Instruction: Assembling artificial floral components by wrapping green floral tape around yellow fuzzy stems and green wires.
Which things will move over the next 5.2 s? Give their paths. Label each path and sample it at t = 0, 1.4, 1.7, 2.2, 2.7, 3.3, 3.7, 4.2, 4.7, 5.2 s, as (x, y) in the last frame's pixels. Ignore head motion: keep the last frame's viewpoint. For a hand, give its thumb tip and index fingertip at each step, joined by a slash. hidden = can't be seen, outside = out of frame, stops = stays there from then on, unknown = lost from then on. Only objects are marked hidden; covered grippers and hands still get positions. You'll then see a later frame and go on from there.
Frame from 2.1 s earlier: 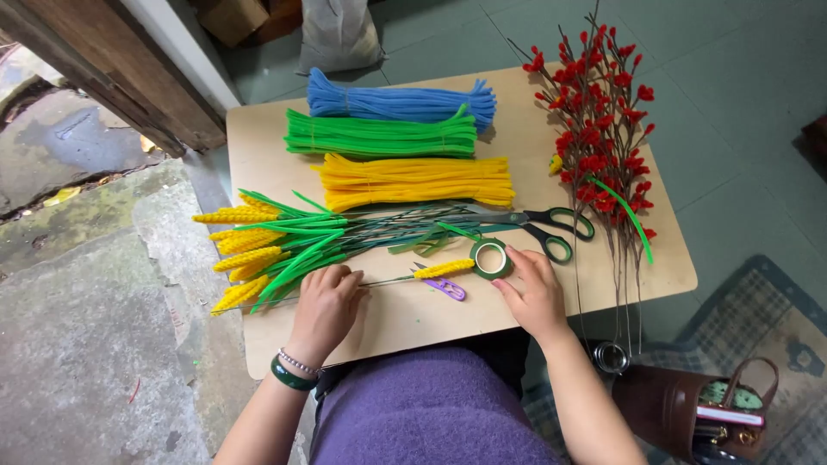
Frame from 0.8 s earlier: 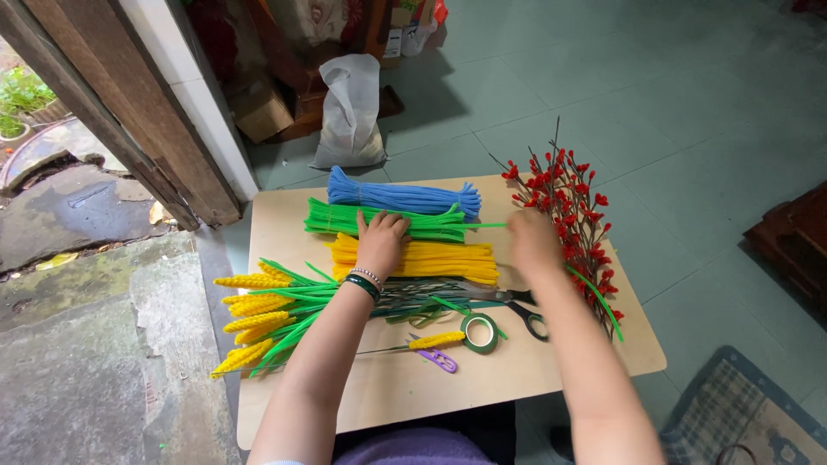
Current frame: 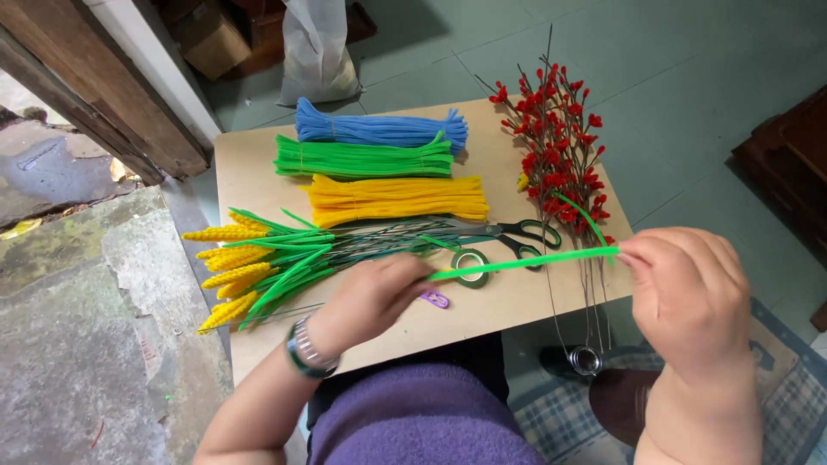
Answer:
black and green scissors: (504, 232) (491, 228) (494, 237) (497, 249) (496, 225) (416, 325) (422, 324) (445, 318) (427, 332) (526, 256)
green pipe cleaner: (523, 262) (367, 283) (358, 279) (340, 231) (331, 243) (417, 252) (434, 283) (445, 284) (339, 329) (321, 324)
left hand: (428, 286)/(430, 277) (368, 346)/(382, 307) (362, 298)/(378, 293) (340, 265)/(342, 242) (330, 269)/(335, 256) (389, 279)/(390, 288) (404, 303)/(409, 307) (441, 307)/(438, 295) (401, 317)/(407, 316) (317, 300)/(319, 278)
right hand: (625, 247)/(628, 250) (528, 245)/(517, 213) (526, 250)/(512, 229) (536, 269)/(527, 244) (504, 271)/(526, 227) (419, 366)/(418, 326) (430, 365)/(427, 337) (442, 353)/(447, 329) (430, 360)/(431, 348) (528, 295)/(556, 272)

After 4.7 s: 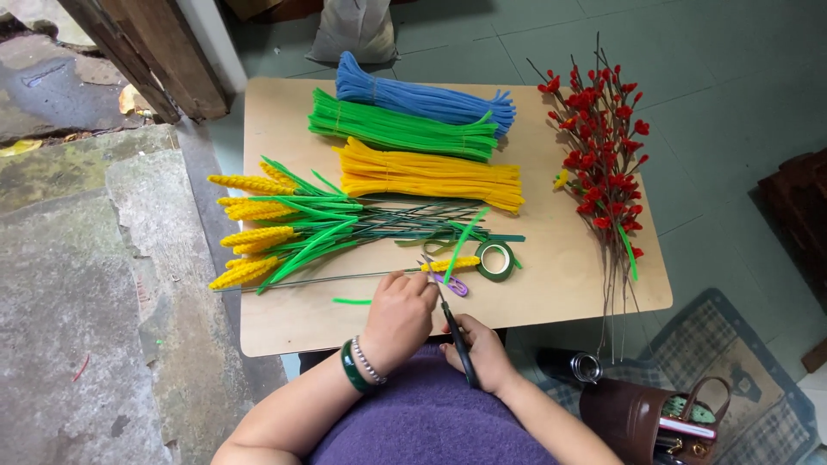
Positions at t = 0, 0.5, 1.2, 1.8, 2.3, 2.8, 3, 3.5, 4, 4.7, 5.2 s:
black and green scissors: (450, 319) (558, 259) (566, 249) stops
purple thread snips: (452, 284) (452, 284) (433, 270) (471, 282) (476, 295) (471, 307) (450, 325) (447, 334) (444, 326) (448, 318) (445, 328)
green pipe cleaner: (359, 302) (343, 294) (355, 280) (442, 283) (413, 280) (383, 266) (383, 264) (391, 274) (391, 277) (385, 272) (388, 280)
left hand: (424, 300)/(431, 300) (342, 270)/(346, 247) (413, 260)/(410, 247) (429, 287)/(439, 270) (443, 302)/(450, 300) (411, 282)/(416, 276) (410, 286)/(413, 276) (421, 295)/(420, 290) (424, 298)/(423, 289) (417, 294)/(414, 287) (424, 298)/(417, 293)
right hand: (442, 347)/(445, 335) (550, 297)/(581, 279) (454, 283)/(445, 267) (456, 288)/(447, 275) (458, 293)/(454, 291) (462, 304)/(451, 298) (457, 317)/(438, 326) (453, 316)/(440, 343) (452, 314)/(444, 342) (455, 321)/(449, 341) (445, 328)/(443, 338)

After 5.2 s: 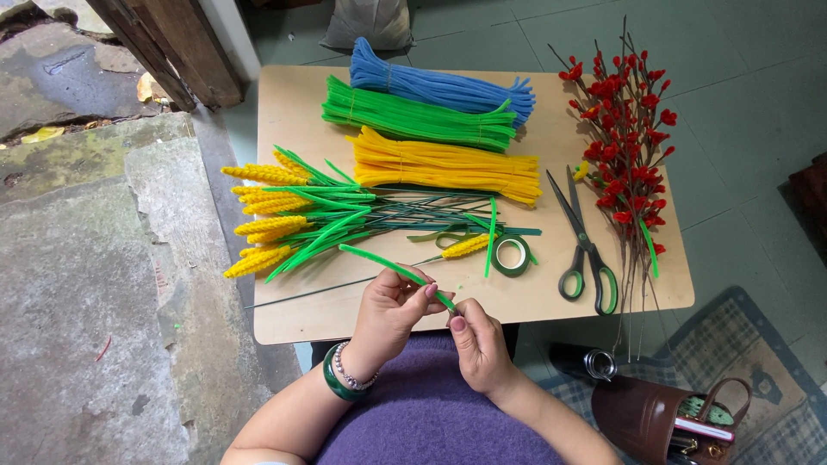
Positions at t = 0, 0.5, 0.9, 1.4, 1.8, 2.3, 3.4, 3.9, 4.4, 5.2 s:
purple thread snips: (456, 320) (455, 324) (449, 312) (451, 308) (456, 320) (464, 303) (453, 330) (449, 314) (447, 315) (450, 323)
right hand: (455, 319)/(453, 330) (456, 304)/(450, 332) (456, 300)/(443, 329) (457, 300)/(445, 329) (460, 299)/(442, 329) (457, 301)/(446, 314) (454, 310)/(436, 337) (454, 305)/(443, 334) (453, 305)/(450, 335) (453, 306)/(439, 337)

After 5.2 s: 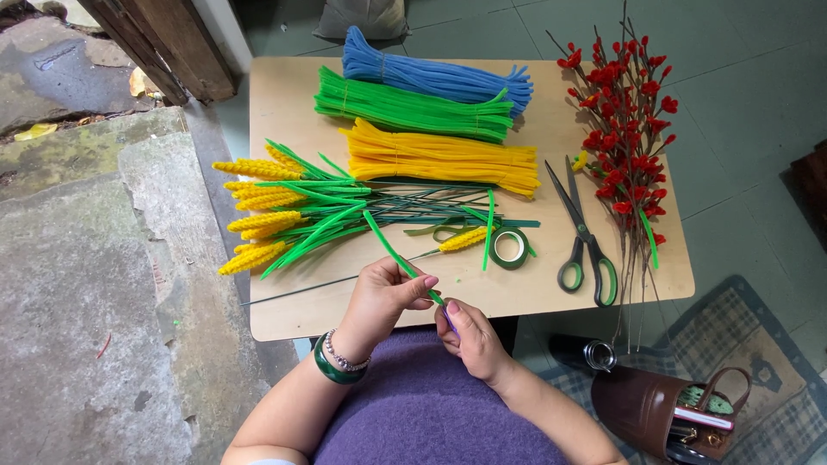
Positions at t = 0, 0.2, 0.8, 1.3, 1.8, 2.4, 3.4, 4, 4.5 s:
purple thread snips: (448, 318) (447, 315) (456, 316) (449, 317) (449, 318) (444, 308) (476, 291) (450, 274) (457, 277)
green pipe cleaner: (399, 260) (400, 261) (403, 261) (403, 264) (405, 264) (406, 266) (396, 262) (447, 283) (531, 229)
left hand: (435, 278)/(426, 280) (436, 279)/(426, 281) (435, 281)/(430, 278) (427, 279)/(429, 276) (431, 279)/(433, 277) (431, 278)/(433, 276) (432, 281)/(423, 284) (424, 299)/(420, 295) (370, 273)/(370, 264)
right hand: (451, 300)/(437, 331) (451, 302)/(437, 333) (458, 295)/(442, 327) (454, 300)/(437, 330) (451, 300)/(437, 331) (451, 299)/(439, 331) (454, 288)/(452, 293) (465, 283)/(448, 269) (499, 255)/(492, 247)

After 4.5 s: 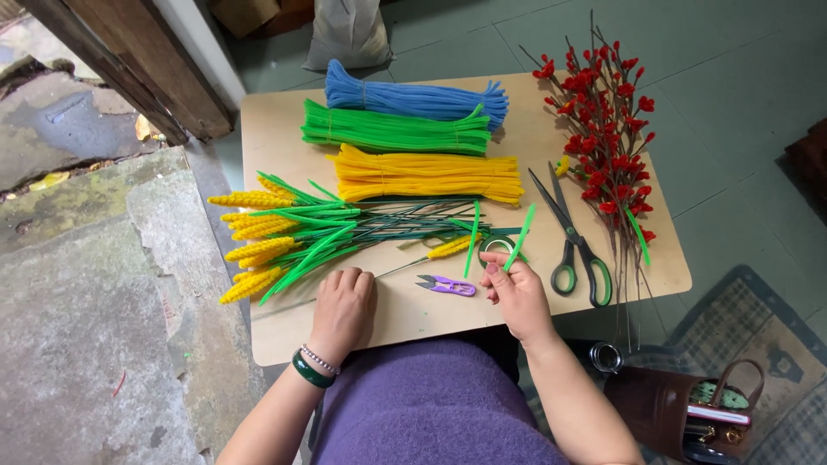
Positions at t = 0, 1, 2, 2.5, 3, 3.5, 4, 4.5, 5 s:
yellow fuzzy wheat head on wire: (451, 247) (449, 199) (501, 166) (506, 149) (509, 147) (398, 92) (438, 118) (463, 139) (431, 136)
green pipe cleaner: (521, 238) (508, 256) (537, 232) (538, 216) (540, 197) (500, 178) (461, 209) (463, 206) (445, 201)
left hand: (369, 292)/(369, 283) (394, 268)/(404, 251) (448, 266)/(442, 245) (442, 263)/(449, 252) (438, 262)/(444, 242) (409, 250)/(414, 238) (422, 256)/(424, 248) (426, 266)/(427, 251) (427, 269)/(435, 255)
right hand: (492, 265)/(485, 258) (480, 245)/(456, 251) (448, 225)/(465, 231) (440, 225)/(463, 214) (454, 208)/(459, 211) (469, 214)/(457, 218) (428, 247)/(429, 238) (432, 243)/(431, 237) (427, 255)/(423, 251)

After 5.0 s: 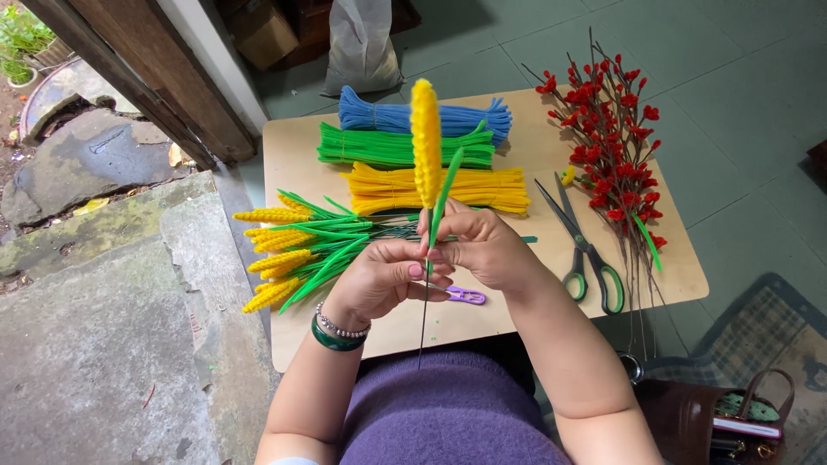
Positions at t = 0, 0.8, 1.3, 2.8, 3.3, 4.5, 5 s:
yellow fuzzy wheat head on wire: (425, 145) (387, 143) (344, 155) hidden (318, 362) (352, 338) (344, 365)
green pipe cleaner: (441, 204) (385, 201) (372, 201) hidden (337, 360) (355, 335) (368, 326)
green pipe cleaner piece: hidden (460, 204) (460, 204) (460, 204) (460, 204) (472, 167) (427, 332)
left hand: (427, 270)/(435, 257) (411, 256)/(412, 249) (431, 268)/(424, 254) (415, 355)/(415, 358) (321, 359)/(332, 365) (363, 323)/(373, 323) (381, 301)/(388, 302)
right hand: (423, 254)/(420, 251) (411, 243)/(400, 233) (413, 233)/(408, 232) (426, 350)/(425, 354) (469, 348)/(448, 318) (542, 156)/(549, 155) (440, 357)/(434, 347)

